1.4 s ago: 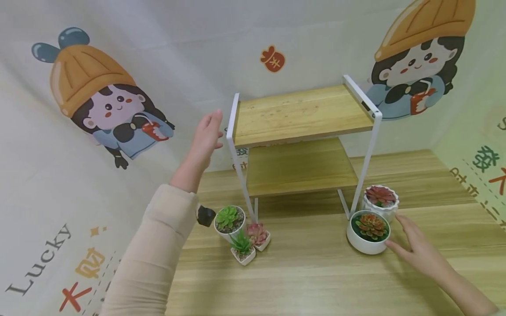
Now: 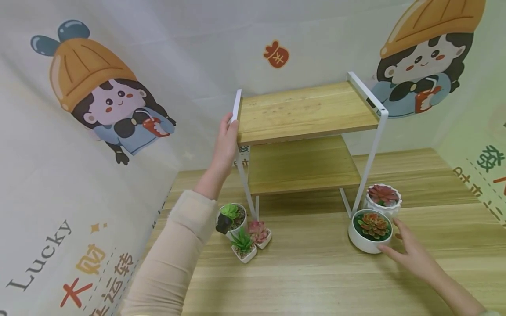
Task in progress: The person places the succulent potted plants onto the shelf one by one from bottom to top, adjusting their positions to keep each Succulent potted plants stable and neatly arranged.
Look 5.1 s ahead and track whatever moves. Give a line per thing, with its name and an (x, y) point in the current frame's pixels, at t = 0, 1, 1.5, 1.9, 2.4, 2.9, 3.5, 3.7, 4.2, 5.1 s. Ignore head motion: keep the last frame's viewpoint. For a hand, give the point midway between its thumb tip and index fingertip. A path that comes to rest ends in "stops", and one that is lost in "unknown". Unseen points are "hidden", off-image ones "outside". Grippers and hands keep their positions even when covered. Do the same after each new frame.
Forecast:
orange-green succulent in smooth round white pot: (371, 231) (369, 230) (369, 230) (368, 231) (360, 232) (349, 226) (331, 205) (320, 198) (293, 182) (261, 168)
right hand: (370, 226) (361, 223) (359, 223) (358, 225) (350, 226) (341, 218) (323, 198) (313, 191) (287, 177) (256, 162)

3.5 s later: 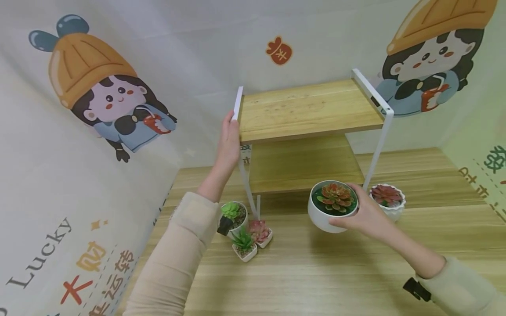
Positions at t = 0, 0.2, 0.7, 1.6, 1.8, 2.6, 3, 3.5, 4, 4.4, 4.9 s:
orange-green succulent in smooth round white pot: (333, 205) (322, 198) (294, 182) (263, 167) (263, 166) (264, 167) (264, 169) stops
right hand: (325, 198) (315, 191) (289, 176) (258, 161) (258, 160) (258, 161) (258, 165) (258, 167) (274, 168) (312, 201) (370, 196)

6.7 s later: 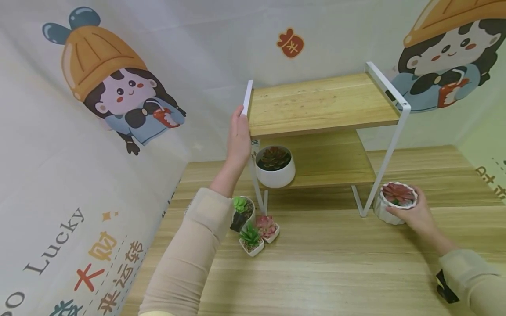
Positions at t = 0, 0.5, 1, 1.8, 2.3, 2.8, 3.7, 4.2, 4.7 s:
red succulent in ribbed white pot: (396, 203) (397, 203) (397, 203) (391, 216) (374, 226) (366, 225) (344, 204) (343, 185) (346, 172)
right hand: (382, 193) (378, 193) (377, 195) (374, 210) (361, 217) (354, 216) (333, 195) (331, 178) (335, 164)

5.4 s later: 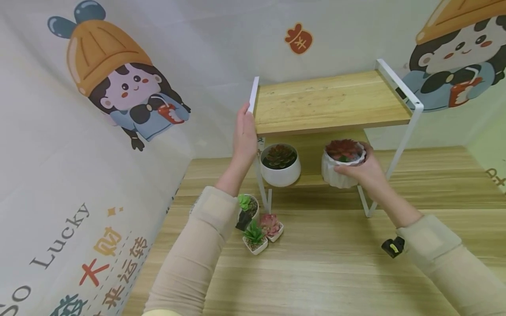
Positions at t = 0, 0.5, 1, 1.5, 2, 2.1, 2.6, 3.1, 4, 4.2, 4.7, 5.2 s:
right hand: (334, 154) (334, 150) (333, 148) (334, 148) (333, 150) (334, 149) (333, 148) (343, 141) (268, 219) (266, 222) stops

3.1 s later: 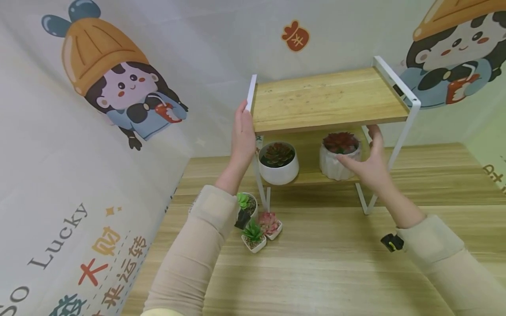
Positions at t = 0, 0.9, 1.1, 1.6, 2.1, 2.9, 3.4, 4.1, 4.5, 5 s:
pink succulent in small square white pot: (270, 225) (270, 225) (270, 225) (271, 226) (271, 226) (272, 226) (276, 229) (289, 231) (293, 229) (297, 207)
right hand: (341, 139) (267, 217) (264, 221) (264, 222) (266, 223) (267, 224) (270, 227) (284, 230) (290, 225) (294, 204)

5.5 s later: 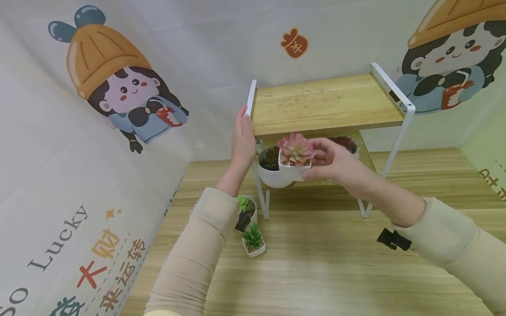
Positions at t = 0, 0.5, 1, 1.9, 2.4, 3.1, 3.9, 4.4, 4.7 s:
pink succulent in small square white pot: (295, 158) (281, 118) (269, 101) (271, 107) stops
right hand: (293, 159) (280, 123) (270, 106) (270, 110) (276, 107) (265, 198) (256, 235) (250, 236) (251, 236)

